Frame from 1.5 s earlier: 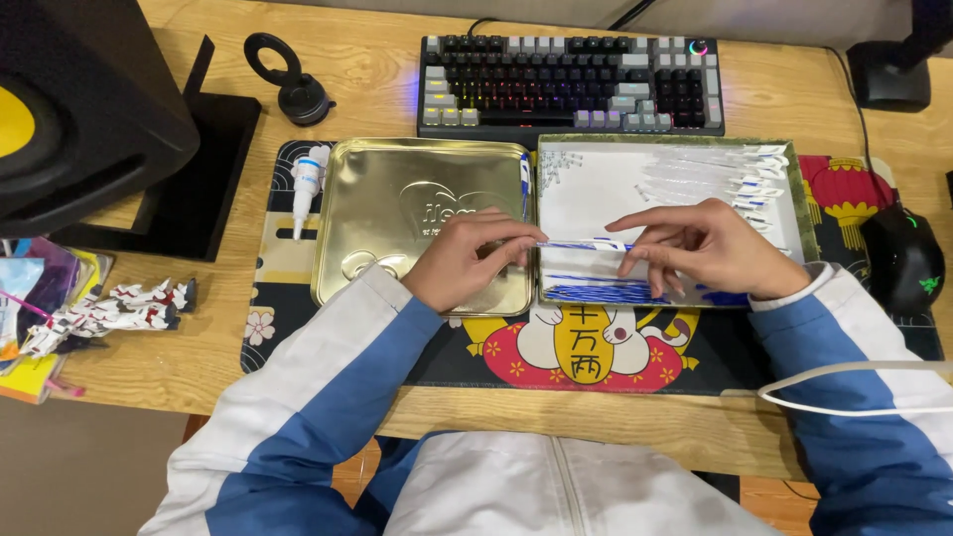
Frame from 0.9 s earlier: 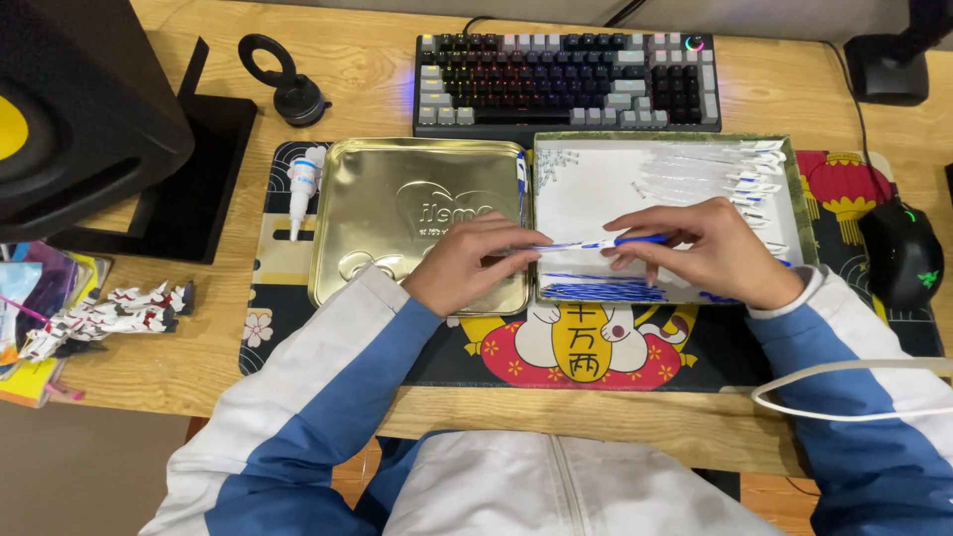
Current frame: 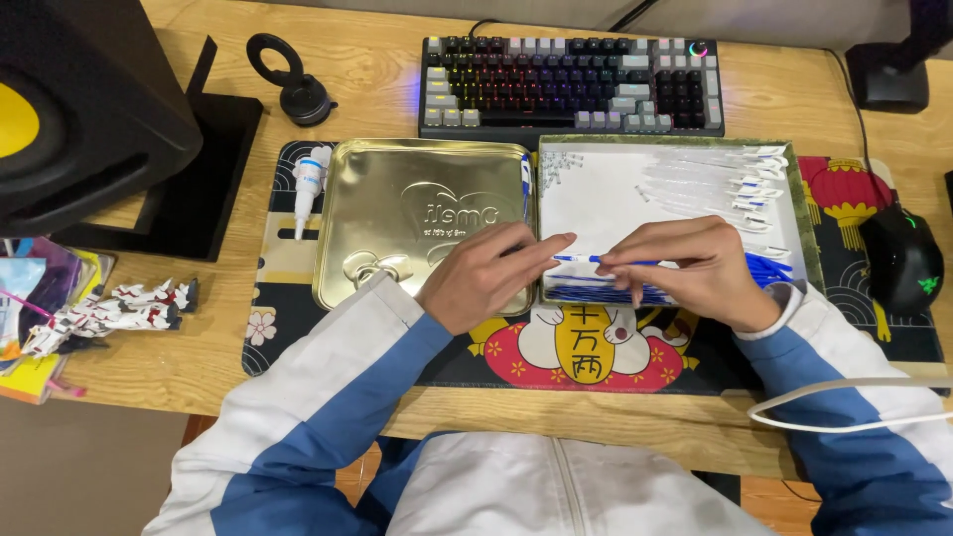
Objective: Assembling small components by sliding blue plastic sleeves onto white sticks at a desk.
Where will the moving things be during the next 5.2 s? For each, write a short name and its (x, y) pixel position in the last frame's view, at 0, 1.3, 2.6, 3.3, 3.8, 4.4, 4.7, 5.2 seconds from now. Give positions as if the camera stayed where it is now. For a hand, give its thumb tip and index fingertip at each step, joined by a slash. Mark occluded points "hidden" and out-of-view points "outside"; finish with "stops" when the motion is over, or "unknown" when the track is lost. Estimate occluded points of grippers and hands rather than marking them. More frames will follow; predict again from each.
clear pen barrel with white clip: (539, 259) (543, 265) (465, 209) (513, 202) (521, 204) stops
short blue plastic sleeve: (616, 261) (617, 257) (476, 168) (513, 162) (521, 163) (524, 163) hidden hidden
left hand: (549, 265)/(575, 238) (558, 269)/(582, 240) (473, 196)/(465, 186) (518, 194)/(515, 190) (522, 199)/(515, 187) (522, 200)/(529, 178) (530, 202)/(529, 173) (528, 202)/(527, 166)
right hand: (614, 273)/(602, 266) (600, 266)/(593, 246) (633, 248)/(623, 233) (646, 246)/(638, 233) (645, 248)/(637, 239) (662, 231)/(658, 218) (675, 223)/(679, 199) (685, 220)/(683, 202)

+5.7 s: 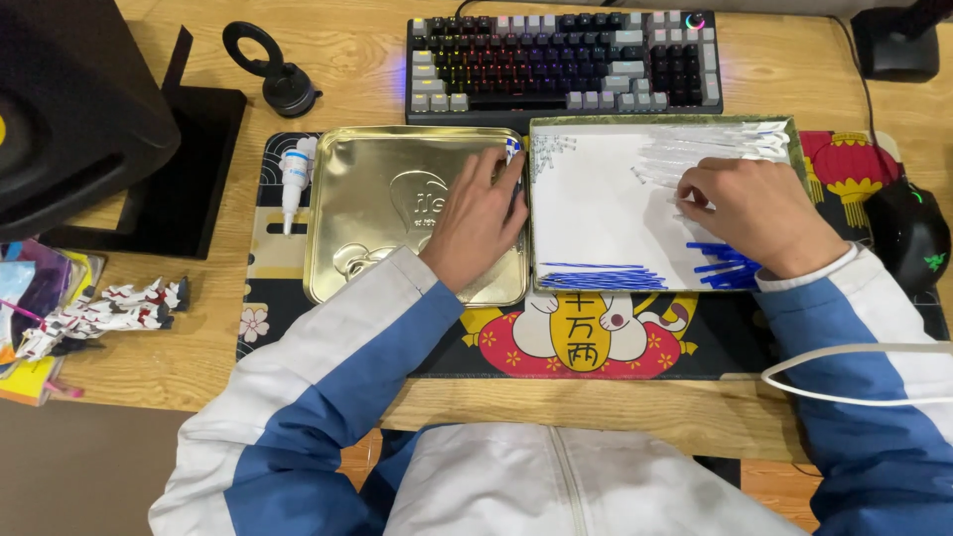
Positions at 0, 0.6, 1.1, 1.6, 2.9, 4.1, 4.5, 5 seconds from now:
clear pen barrel with white clip: (721, 194) (724, 191) (712, 206) (705, 211) (698, 215) (555, 178) (550, 175) (552, 169)
left hand: (519, 195)/(523, 154) (519, 192)/(519, 158) (519, 195)/(521, 155) (525, 192)/(521, 155) (523, 189)/(527, 151) (504, 206)/(510, 191) stops
right hand: (682, 202)/(690, 195) (690, 177)/(697, 171) (672, 194)/(677, 186) (664, 196)/(672, 187) (655, 203)/(660, 190) (625, 161)/(588, 156) (569, 223)/(551, 192) (563, 220)/(561, 174)

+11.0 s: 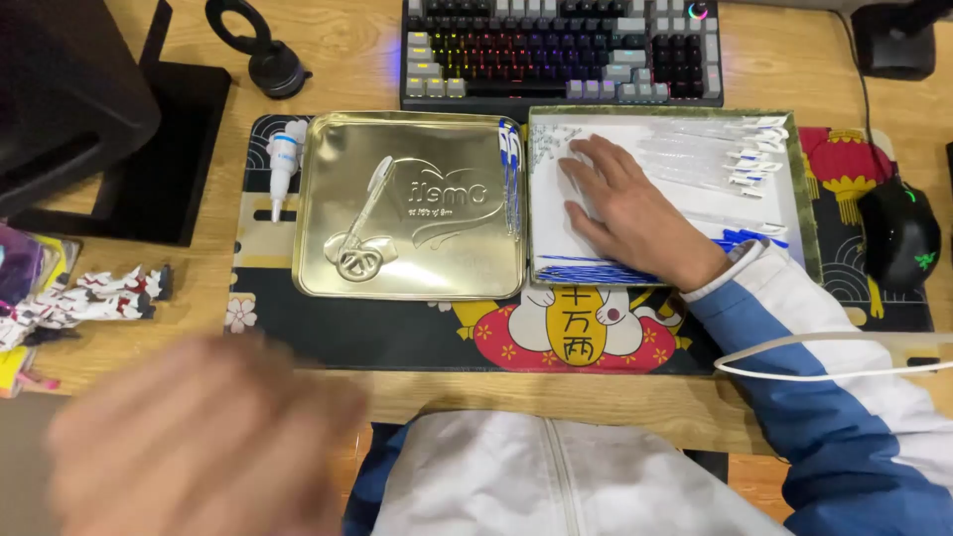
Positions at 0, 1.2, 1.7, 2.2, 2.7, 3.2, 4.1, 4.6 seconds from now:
clear pen barrel with white clip: (365, 210) (386, 192) (462, 201) (476, 229) (486, 231) (492, 238) (485, 235) (481, 228)
thin blue ink refill: hidden hidden hidden hidden hidden hidden (590, 277) (618, 245)
left hand: (244, 417)/(360, 399) (401, 187)/(395, 170) (477, 200)/(486, 181) (503, 228)/(511, 214) (505, 234)/(514, 219) (511, 243)/(523, 226) (508, 239)/(517, 222) (504, 231)/(515, 206)
right hand: (565, 208)/(561, 161) (583, 186)/(577, 173) (579, 201)/(580, 188) (554, 229)/(540, 226) (562, 223)/(546, 211) (549, 252)/(530, 206) (571, 278)/(559, 275) (589, 249)/(575, 240)

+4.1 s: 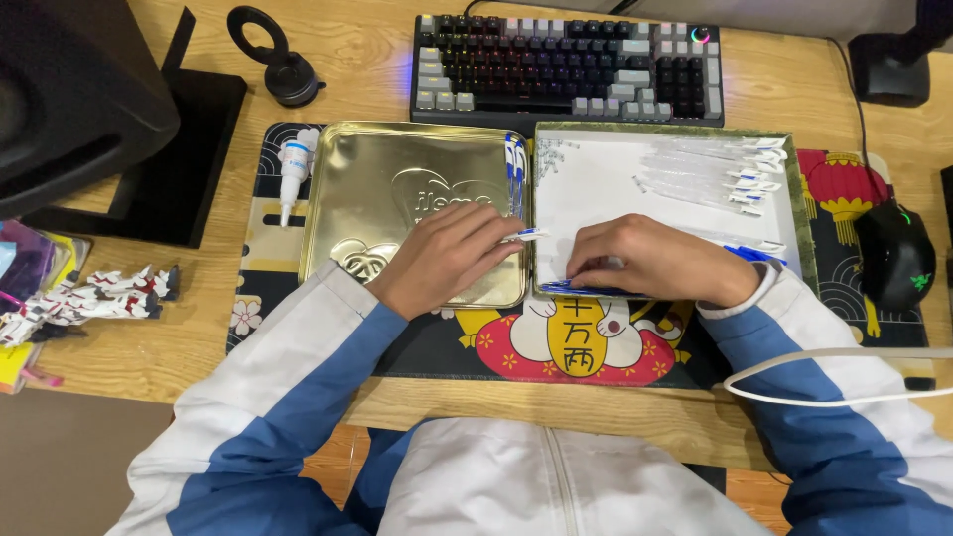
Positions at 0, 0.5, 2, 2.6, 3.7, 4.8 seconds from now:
thin blue ink refill: (593, 286) (622, 255) (621, 207) (501, 233) hidden hidden
left hand: (513, 247)/(523, 231) (510, 238)/(522, 215) (512, 234)/(527, 212) (515, 244)/(515, 222) (517, 249)/(520, 227) (517, 249)/(533, 231)
right hand: (575, 287)/(563, 283) (593, 258)/(580, 249) (582, 220)/(553, 222) (634, 269)/(627, 259) (683, 251)/(671, 237) (563, 250)/(556, 243)

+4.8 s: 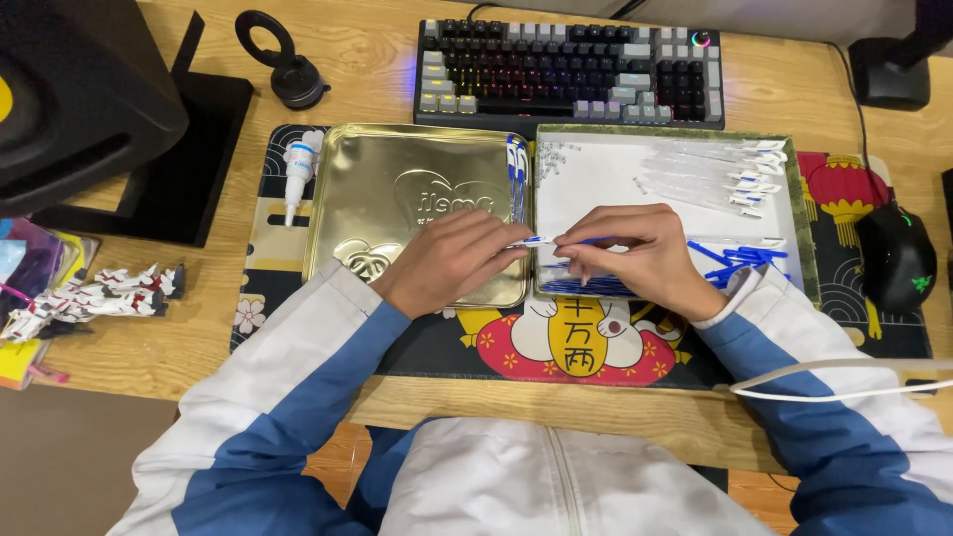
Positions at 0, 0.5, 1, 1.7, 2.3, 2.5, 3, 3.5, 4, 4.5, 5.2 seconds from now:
clear pen barrel with white clip: (497, 247) (505, 248) (508, 247) (513, 252) (517, 262) (523, 271) (523, 266) (453, 190) (483, 196) (505, 190) (509, 192)
short blue plastic sleeve: (587, 241) (589, 237) (585, 250) (588, 251) (577, 260) (566, 267) (566, 252) (476, 150) (490, 150) (502, 143) (505, 144)
left hand: (518, 252)/(534, 234) (524, 254)/(538, 236) (529, 254)/(550, 235) (534, 256)/(550, 238) (536, 266)/(553, 254) (550, 276)/(569, 259) (536, 265)/(561, 237) (450, 204)/(464, 161) (474, 196)/(481, 190) (514, 177)/(510, 167) (517, 200)/(511, 174)
right hand: (563, 253)/(557, 246) (566, 249)/(555, 237) (566, 257)/(553, 238) (592, 249)/(567, 232) (573, 259)/(545, 227) (566, 283)/(540, 233) (560, 286)/(546, 195) (569, 250)/(548, 185) (574, 239)/(538, 201) (569, 236)/(533, 213) (567, 236)/(529, 220)

